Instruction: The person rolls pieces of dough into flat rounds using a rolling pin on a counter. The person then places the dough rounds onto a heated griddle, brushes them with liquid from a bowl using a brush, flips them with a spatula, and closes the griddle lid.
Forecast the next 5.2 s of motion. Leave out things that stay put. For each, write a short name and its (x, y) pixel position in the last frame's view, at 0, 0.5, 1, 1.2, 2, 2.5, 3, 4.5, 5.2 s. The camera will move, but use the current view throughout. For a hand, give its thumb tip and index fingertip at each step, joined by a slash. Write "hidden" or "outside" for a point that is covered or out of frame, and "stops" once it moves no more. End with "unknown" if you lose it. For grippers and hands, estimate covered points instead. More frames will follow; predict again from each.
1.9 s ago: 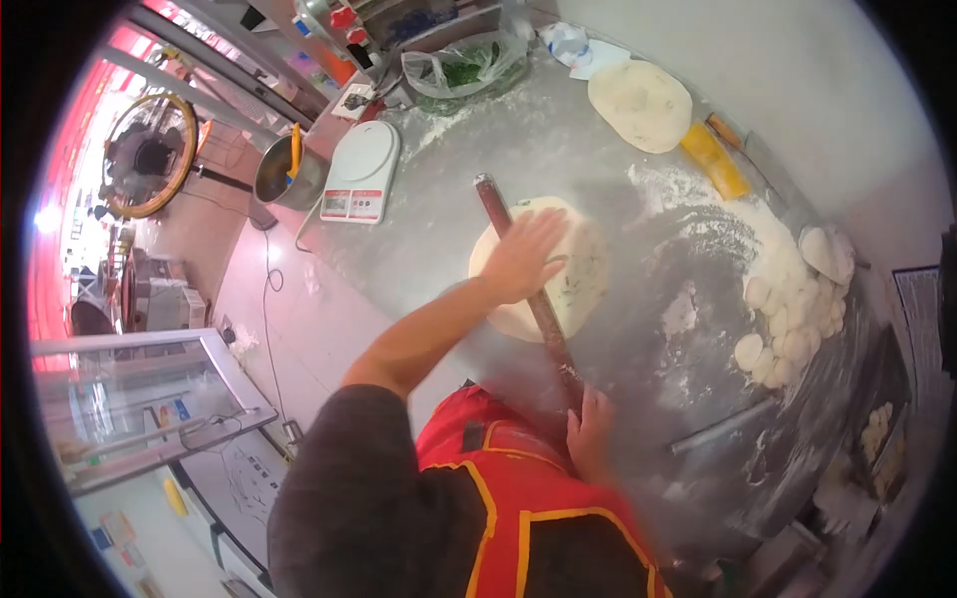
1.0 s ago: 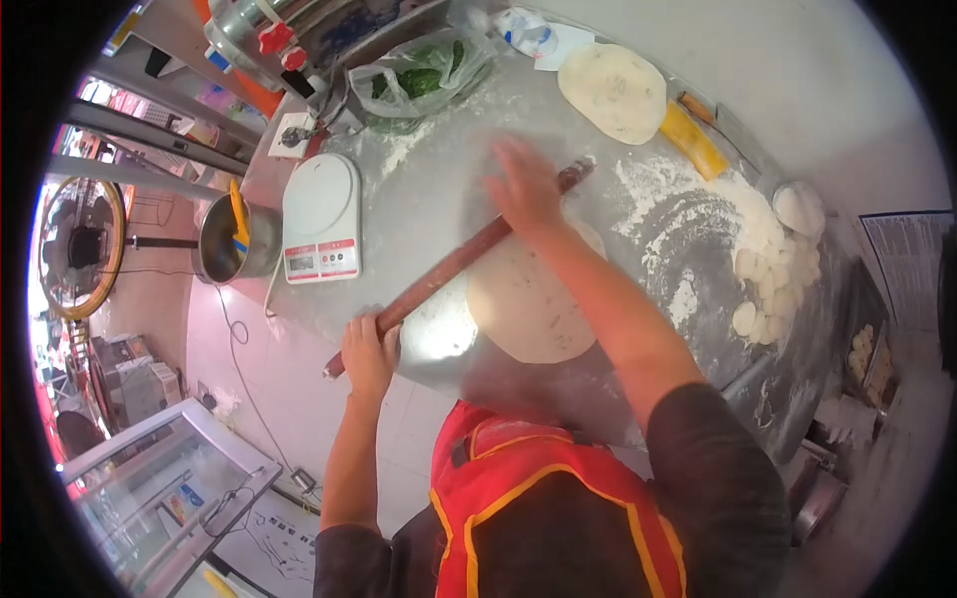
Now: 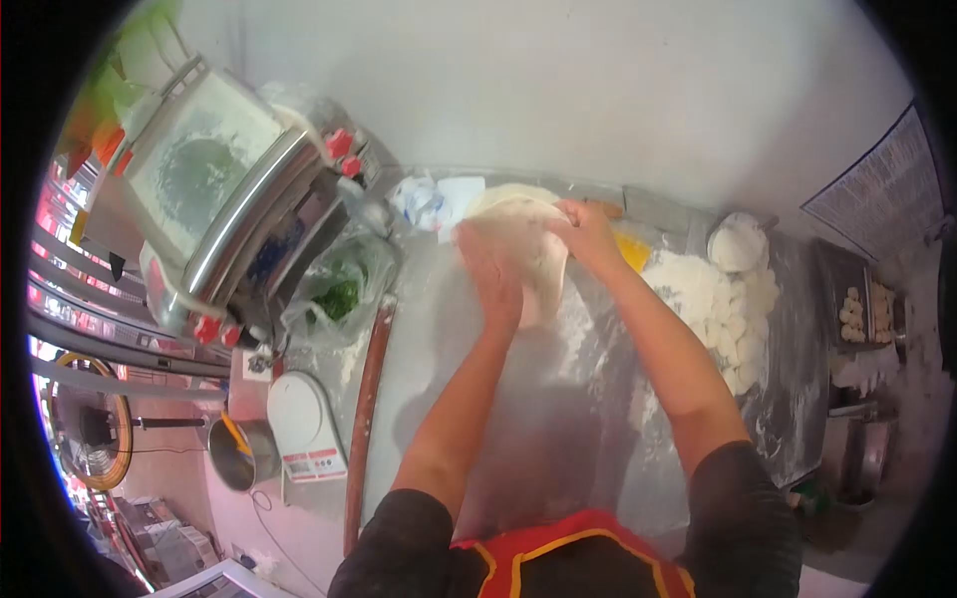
flat scallion dough round: hidden hidden hidden hidden (517, 232) (517, 227) (445, 396) outside hidden
steel oil pot: (242, 451) (242, 451) (242, 451) (242, 451) (242, 451) (242, 451) (242, 451) (179, 466) (132, 523)
orange and blue brush: (236, 435) (236, 435) (236, 435) (236, 435) (236, 435) (236, 435) (236, 435) (168, 468) (130, 520)
left hand: (501, 254)/(473, 232) (527, 255)/(504, 227) (523, 252)/(500, 229) (518, 253)/(497, 234) (462, 348)/(462, 328) (463, 356)/(460, 333) (451, 409)/(432, 377) outside unknown
right hand: (544, 233)/(556, 219) (545, 206)/(560, 209) (544, 198)/(559, 201) (542, 205)/(554, 193) (547, 189)/(550, 205) (542, 196)/(550, 200) (471, 479)/(456, 464) (190, 487)/(191, 485) (131, 524)/(133, 524)

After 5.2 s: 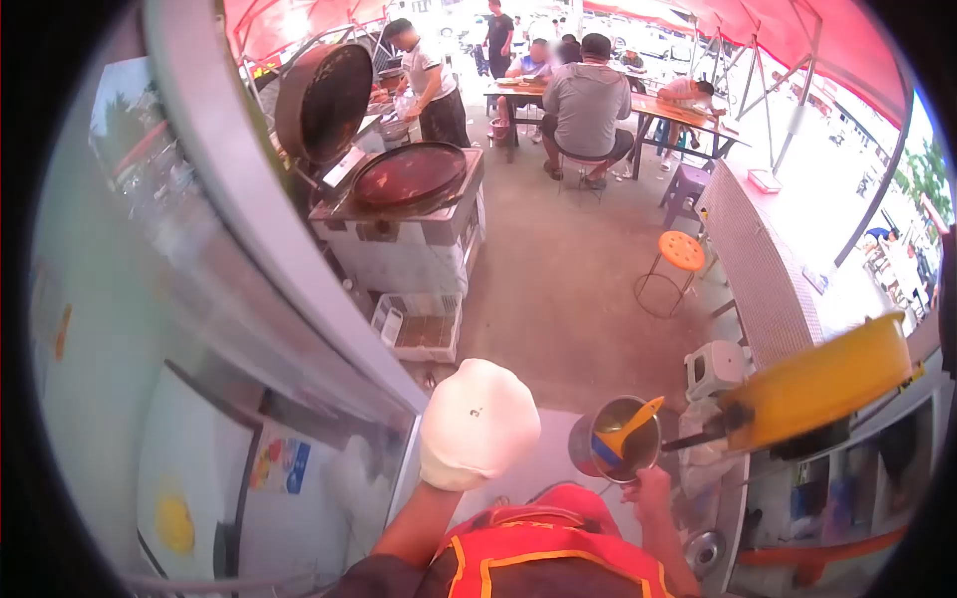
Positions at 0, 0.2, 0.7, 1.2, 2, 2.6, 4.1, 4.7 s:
flat scallion dough round: hidden hidden hidden hidden hidden (381, 174) (397, 185) (397, 185)
flat scallion dough round: (480, 420) (482, 308) (439, 199) (419, 180) (399, 186) (357, 203) stops
steel oil pot: (622, 440) (626, 354) (549, 178) (476, 135) (466, 136) stops
orange and blue brush: (625, 432) (627, 348) (549, 176) (476, 134) (465, 141) stops
left hand: (518, 408)/(518, 411) (503, 281)/(506, 279) (455, 156)/(456, 154) (433, 133)/(433, 132) (391, 150)/(385, 153) (395, 172)/(383, 175) (403, 173)/(395, 172) (402, 167)/(400, 168)
right hand: (640, 470)/(632, 466) (640, 381)/(633, 378) (566, 187)/(561, 190) (490, 137)/(487, 140) (413, 139)/(399, 141) (403, 154)/(396, 155) (400, 161)/(392, 162) (401, 152)/(399, 153)

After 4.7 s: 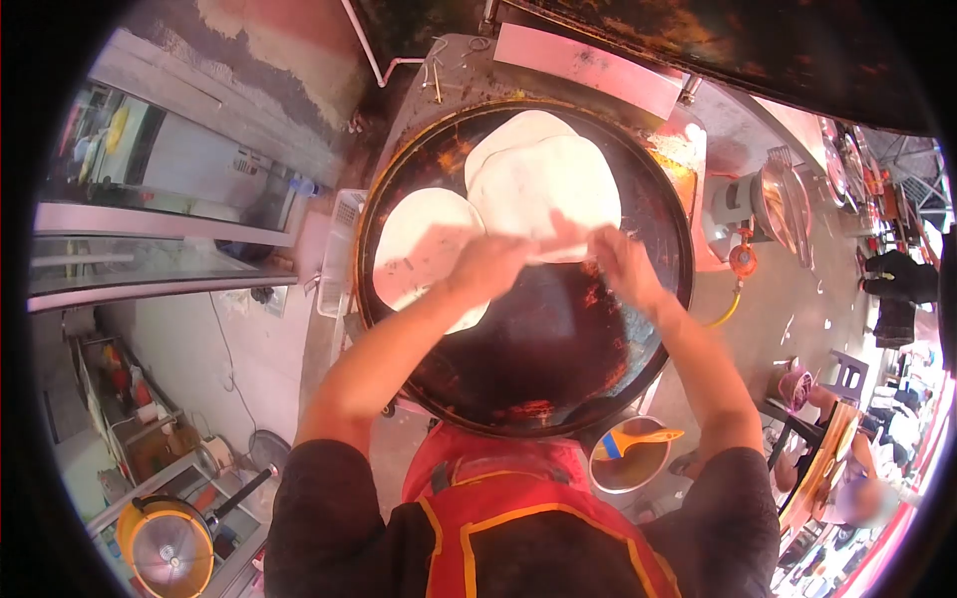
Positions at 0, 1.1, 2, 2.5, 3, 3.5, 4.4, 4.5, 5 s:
flat scallion dough round: (544, 199) (538, 352) stops
flat scallion dough round: hidden (545, 197) (387, 288) (600, 245) (613, 259) (617, 257) (627, 260) stops
flat scallion dough round: (523, 127) (523, 127) (531, 168) (523, 168) stops
left hand: (519, 263)/(525, 253) (536, 238)/(539, 231) (372, 279)/(388, 259) (624, 280)/(625, 245) (505, 280)/(496, 242) (596, 281)/(601, 241) (602, 285)/(610, 247) (607, 285)/(615, 247) (457, 280)/(442, 239)
right hand: (596, 252)/(593, 246) (607, 185)/(616, 185) (495, 177)/(504, 139) (699, 272)/(716, 242) (591, 247)/(617, 217) (623, 264)/(648, 233) (680, 262)/(689, 263) (677, 261)/(689, 254) (568, 275)/(586, 236)

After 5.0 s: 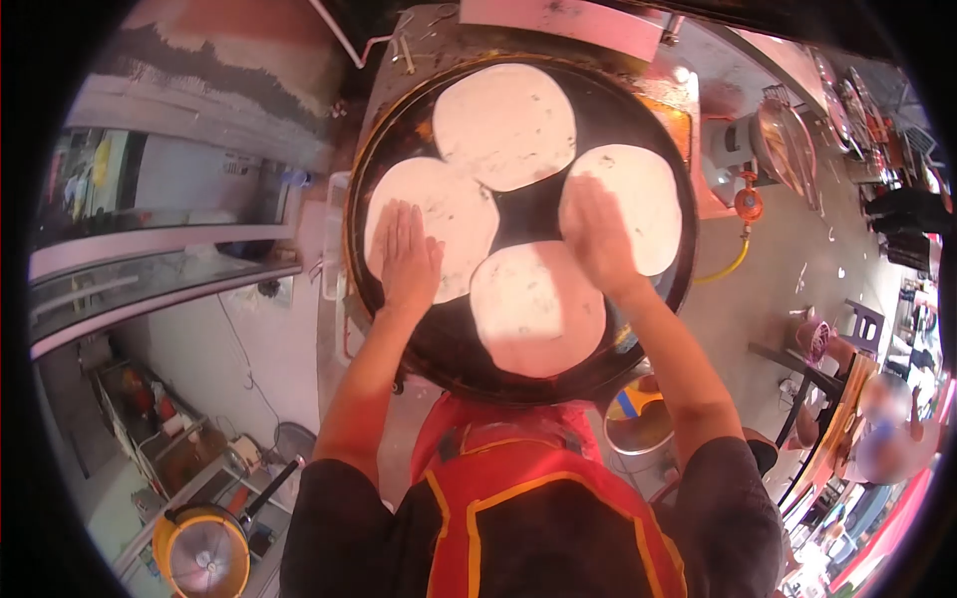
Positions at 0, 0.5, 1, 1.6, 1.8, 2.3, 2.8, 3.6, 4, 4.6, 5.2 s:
flat scallion dough round: (432, 229) (414, 244) (417, 251) stops
flat scallion dough round: (537, 308) (537, 308) (531, 327) stops
steel oil pot: (639, 416) (639, 416) (639, 416) (639, 416) (639, 416) (639, 416) (647, 413) (477, 407) (304, 398) (303, 361) (348, 358)
orange and blue brush: (639, 399) (639, 399) (639, 399) (639, 399) (639, 399) (639, 399) (648, 441) (658, 388) (622, 303) (629, 376) (358, 331)
left hand: (446, 246)/(424, 206) (413, 280)/(389, 234) (500, 388)/(509, 351) (514, 172)/(493, 132) (498, 180)/(480, 136) (559, 426)/(562, 414) (613, 428)/(600, 431) (419, 430)/(420, 426) (284, 424)/(294, 423) (273, 387)/(284, 390) (312, 375)/(313, 379)
right hand: (560, 229)/(575, 186) (418, 276)/(414, 230) (527, 362)/(505, 323) (592, 222)/(602, 180) (529, 166)/(534, 127) (713, 389)/(727, 363) (645, 438)/(649, 428) (673, 407)/(663, 382) (608, 304)/(602, 296) (622, 371)/(624, 360) (355, 347)/(369, 333)

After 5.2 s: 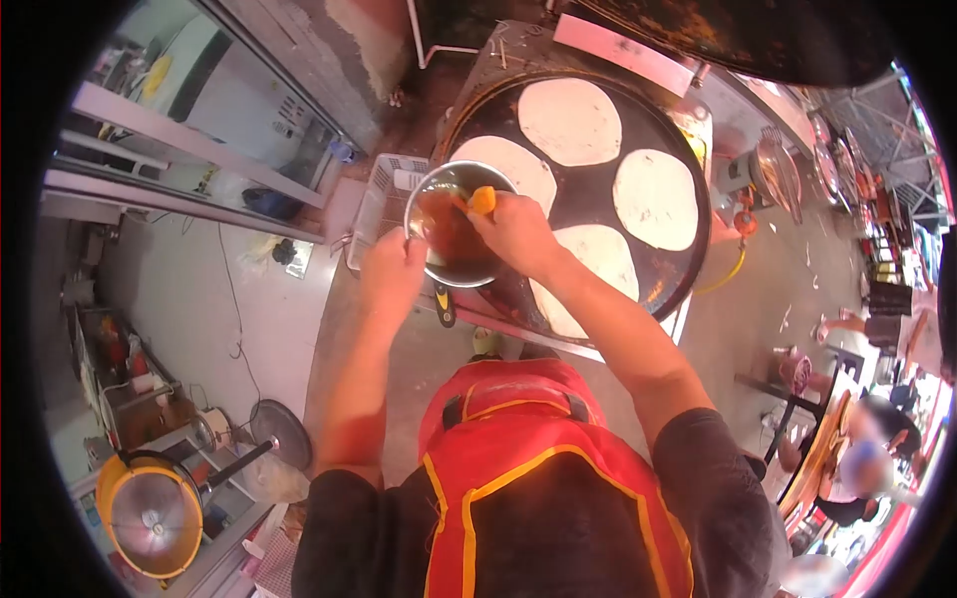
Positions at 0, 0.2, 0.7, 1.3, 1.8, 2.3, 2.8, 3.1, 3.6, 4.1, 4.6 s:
steel oil pot: (462, 224) (436, 221) (357, 256) (388, 215) (473, 143) (430, 156) (463, 154) (539, 152) (526, 156) (537, 173) (619, 196)
orange and blue brush: (477, 205) (542, 163) (477, 178) (493, 228) (516, 115) (545, 93) (654, 115) (544, 151) (699, 161) (716, 199) (700, 223)
left hand: (413, 240)/(405, 251) (390, 247)/(387, 254) (328, 306)/(331, 309) (346, 261)/(350, 270) (423, 168)/(417, 180) (385, 198)/(385, 206) (413, 185)/(408, 197) (495, 163)/(481, 174) (474, 170)/(461, 177) (481, 182)/(464, 192) (571, 187)/(549, 192)
right hand: (478, 211)/(486, 209) (544, 159)/(539, 154) (484, 177)/(475, 169) (504, 219)/(495, 199) (524, 105)/(522, 106) (559, 93)/(555, 88) (655, 109)/(652, 108) (555, 149)/(556, 138) (698, 157)/(698, 157) (713, 198)/(713, 195) (702, 224)/(702, 213)

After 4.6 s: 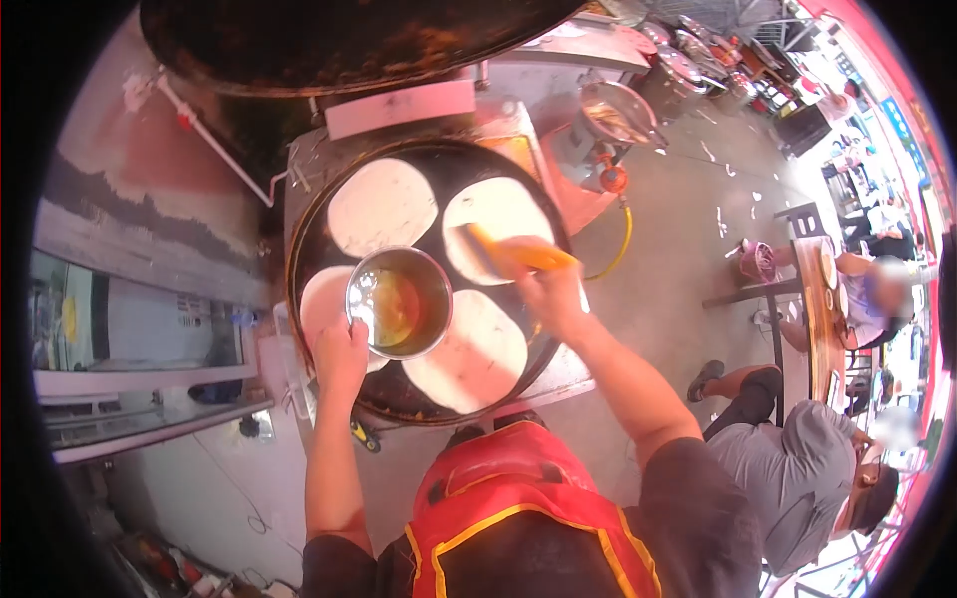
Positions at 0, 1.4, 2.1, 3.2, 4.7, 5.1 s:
flat scallion dough round: (468, 353) (468, 353) (468, 353) (468, 353) (450, 333) (466, 364)
flat scallion dough round: (383, 208) (383, 208) (394, 170) (380, 215) stops
steel oil pot: (399, 302) (327, 410) (287, 454) (303, 419) (362, 492) (357, 499)
orange and blue brush: (513, 254) (338, 368) (294, 420) (324, 385) (375, 455) (375, 465)
metal spatula tongs: (624, 111) (488, 293) (396, 204) (533, 238) (491, 345) (469, 333)
left hand: (358, 319)/(349, 331) (327, 461)/(335, 454) (292, 501)/(296, 492) (294, 470)/(306, 468) (375, 543)/(378, 530) (370, 547)/(382, 544)
right hand: (504, 264)/(500, 251) (510, 299)/(513, 311) (406, 246)/(408, 231) (540, 268)/(537, 271) (563, 345)/(539, 326) (524, 349)/(523, 347)

